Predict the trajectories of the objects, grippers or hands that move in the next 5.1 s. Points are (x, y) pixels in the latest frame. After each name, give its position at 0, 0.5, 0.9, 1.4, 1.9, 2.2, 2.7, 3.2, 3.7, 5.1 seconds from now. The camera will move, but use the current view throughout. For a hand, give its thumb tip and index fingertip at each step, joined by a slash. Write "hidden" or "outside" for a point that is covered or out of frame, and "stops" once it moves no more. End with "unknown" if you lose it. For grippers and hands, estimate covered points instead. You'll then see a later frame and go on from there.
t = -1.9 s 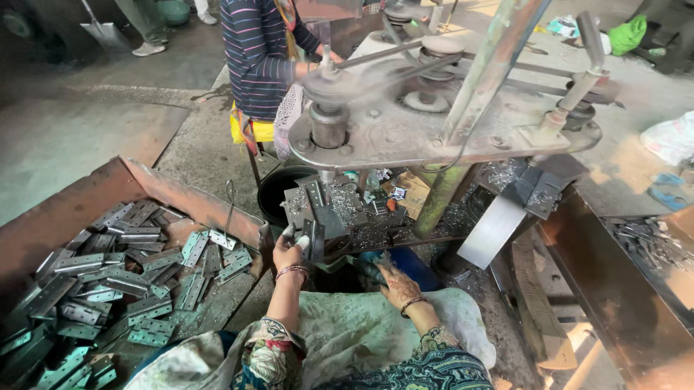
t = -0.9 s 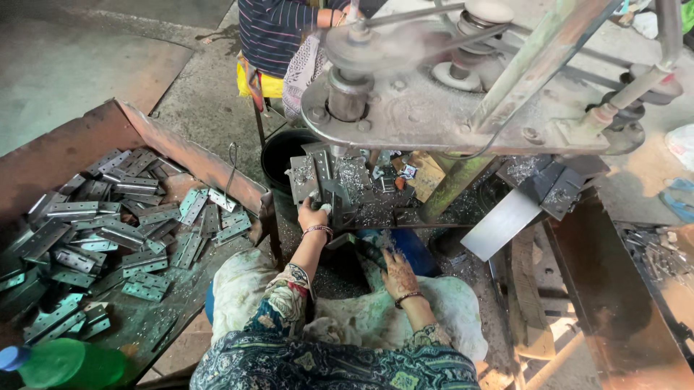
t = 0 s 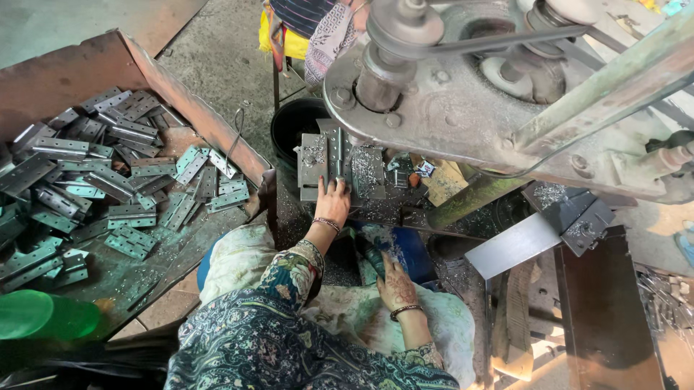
steel hinge with holes: (337, 169) (338, 168) (340, 162) (338, 154) (340, 160) (339, 153) (340, 150) (338, 146) (346, 199) (344, 180)
dark drill press lever handle: (372, 257) (368, 265) (366, 267) (374, 254) (373, 260) (369, 264) (376, 253) (372, 261) (375, 252) (369, 241)
left hand: (351, 191)/(348, 182) (350, 195)/(351, 182) (347, 195)/(350, 181) (343, 189)/(340, 179) (339, 183)/(338, 169) (339, 172)/(337, 161) (340, 164)/(339, 155) (342, 162)/(339, 151) (341, 217)/(342, 200) (350, 201)/(346, 194)
right hand: (378, 278)/(385, 249) (373, 288)/(383, 262) (376, 281)/(379, 260) (383, 280)/(389, 253) (381, 289)/(390, 258) (380, 285)/(381, 266) (389, 279)/(393, 250) (382, 288)/(389, 259) (386, 275)/(389, 248) (369, 248)/(376, 221)

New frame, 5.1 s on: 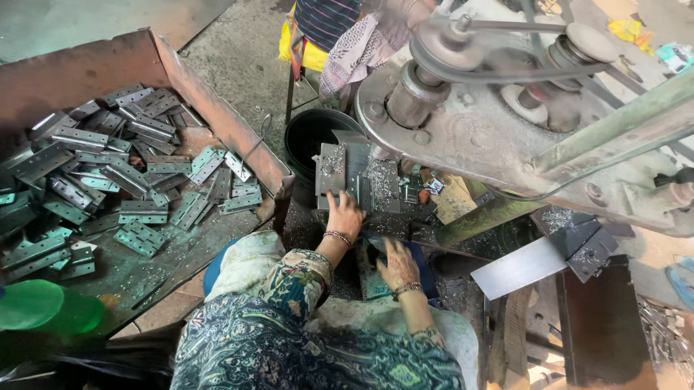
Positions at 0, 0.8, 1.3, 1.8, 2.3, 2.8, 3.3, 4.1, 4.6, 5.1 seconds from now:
steel hinge with holes: (358, 193) (356, 179) (357, 171) (354, 168) (357, 163) stops
steel hinge with holes: (192, 210) (192, 210) (192, 210) (192, 210) (192, 210) (192, 210) (192, 210) (202, 206) (215, 206) (356, 193)
dark drill press lever handle: (376, 255) (383, 265) (384, 266) (376, 274) (372, 278) (391, 268) (404, 269) (404, 273) (389, 270) (380, 268)
left hand: (361, 214)/(356, 207) (357, 197)/(352, 193) (356, 189)/(352, 181) (355, 194)/(352, 185) (355, 182)/(353, 172) (290, 177)/(287, 162) (201, 216)/(184, 212) (217, 215)/(193, 206) (212, 205)/(193, 192) (345, 221)/(355, 201)
right hand: (376, 262)/(384, 235) (387, 291)/(399, 267) (387, 291)/(399, 264) (377, 298)/(391, 271) (369, 299)/(383, 274) (393, 290)/(405, 261) (412, 294)/(419, 265) (409, 297)/(417, 266) (393, 291)/(402, 265) (388, 289)/(395, 263)

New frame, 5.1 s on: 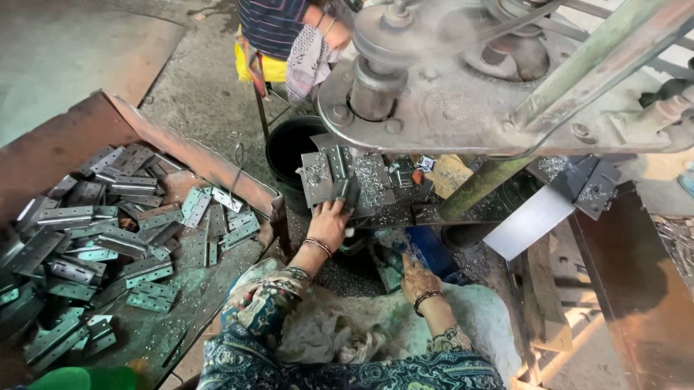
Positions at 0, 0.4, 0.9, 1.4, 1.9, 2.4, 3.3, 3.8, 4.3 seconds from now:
steel hinge with holes: (337, 164) (337, 164) (338, 155) (336, 147) (335, 145) (336, 144) (334, 142) hidden hidden
steel hinge with holes: (346, 195) (351, 195) (350, 186) (345, 178) (345, 176) (345, 175) (344, 171) (343, 170) (344, 161)
dark drill press lever handle: (391, 259) (395, 261) (393, 277) (398, 263) (398, 264) (395, 272) (398, 264) (393, 270) (390, 273)
left hand: (344, 224)/(348, 201) (362, 226)/(369, 212) (361, 221)/(363, 210) (352, 207)/(348, 202) (354, 205)/(350, 200) (358, 204)/(351, 200) (351, 195)/(346, 192) (355, 201)/(349, 193) (353, 195)/(348, 184)
right hand: (404, 278)/(405, 250) (407, 285)/(409, 256) (402, 298)/(407, 268) (406, 290)/(413, 260) (408, 289)/(414, 260) (398, 291)/(408, 262) (406, 287)/(412, 256) (398, 291)/(406, 258) (395, 285)/(401, 259)

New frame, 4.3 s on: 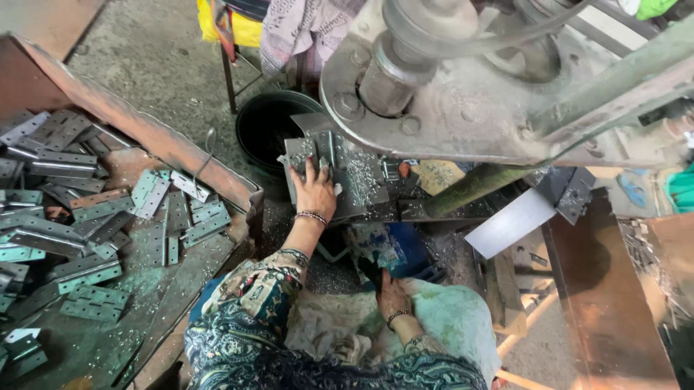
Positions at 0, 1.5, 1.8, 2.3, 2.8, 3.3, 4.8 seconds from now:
steel hinge with holes: (330, 151) (364, 195) (354, 194) (340, 186) (337, 179) (338, 182) (336, 173)
dark drill press lever handle: (371, 271) (377, 259) (377, 259) (377, 258) (384, 258) (377, 268) (383, 259)
left hand: (335, 186)/(329, 173) (340, 200)/(346, 185) (319, 183)/(316, 161) (340, 211)/(332, 204) (338, 198)/(330, 191) (342, 203)/(333, 187) (338, 192)/(330, 177)
right hand: (374, 282)/(381, 255) (371, 210)/(381, 188) (364, 206)/(362, 185) (378, 269)/(385, 237) (396, 284)/(403, 254) (383, 287)/(391, 259) (382, 276)/(397, 260)

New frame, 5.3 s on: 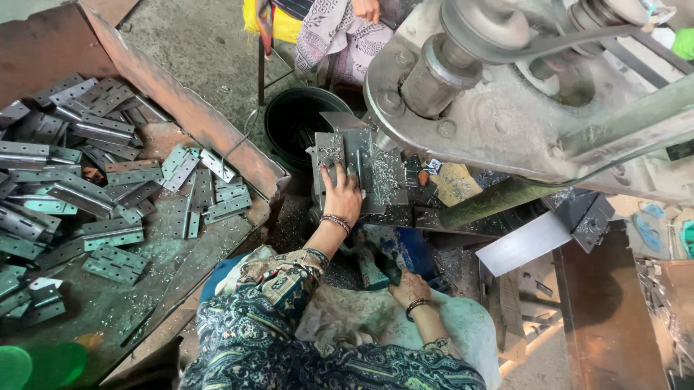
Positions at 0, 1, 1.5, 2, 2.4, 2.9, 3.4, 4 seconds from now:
steel hinge with holes: (358, 170) (358, 149) stops
steel hinge with holes: (186, 219) (186, 219) (186, 219) (186, 206) (165, 212) (332, 172) (369, 189) (360, 184)
dark drill press lever handle: (388, 266) (381, 271) (393, 255) (404, 253) (399, 254) (386, 253) (389, 262) (385, 260)
left hand: (357, 194)/(352, 183) (359, 188)/(356, 173) (304, 159)/(297, 141) (194, 198)/(180, 192) (186, 212)/(150, 204) (329, 177)/(325, 150) (374, 225)/(375, 204) (368, 217)/(369, 203)
right hand: (382, 282)/(398, 268) (380, 283)/(396, 263) (395, 274)/(407, 251) (408, 270)/(417, 253) (403, 273)/(412, 254) (385, 271)/(400, 255) (389, 280)/(403, 260) (388, 282)/(401, 259)

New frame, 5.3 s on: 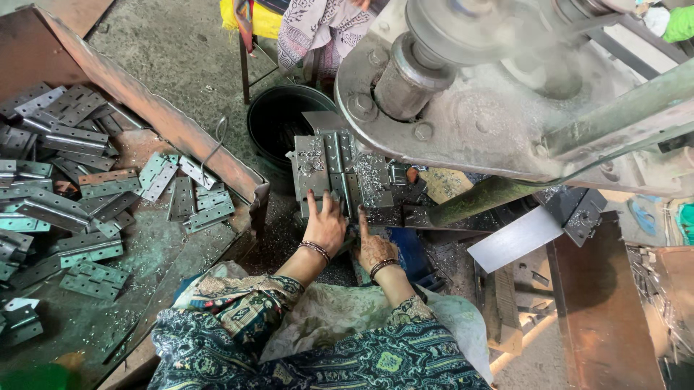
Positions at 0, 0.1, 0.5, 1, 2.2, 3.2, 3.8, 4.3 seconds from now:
steel hinge with holes: (338, 153) (338, 153) (338, 153) (332, 132) hidden hidden hidden hidden
steel hinge with holes: (346, 192) (345, 191) (346, 190) (340, 171) (340, 160) (340, 152) (347, 199) (366, 195)
dark drill press lever handle: hidden hidden (376, 255) (371, 272) (371, 273) (374, 268) (382, 257) (378, 259)
left hand: (342, 226)/(339, 209) (341, 226)/(339, 209) (352, 221)/(341, 209) (346, 206)/(338, 197) (341, 186)/(336, 175) (340, 181)/(337, 163) (341, 227)/(340, 213) (345, 193)/(347, 184)
right hand: (355, 247)/(364, 200) (353, 247)/(364, 199) (374, 266)/(383, 226) (367, 286)/(381, 262) (370, 282)/(383, 259) (372, 282)/(387, 256) (381, 275)/(395, 252) (373, 208)/(382, 195)

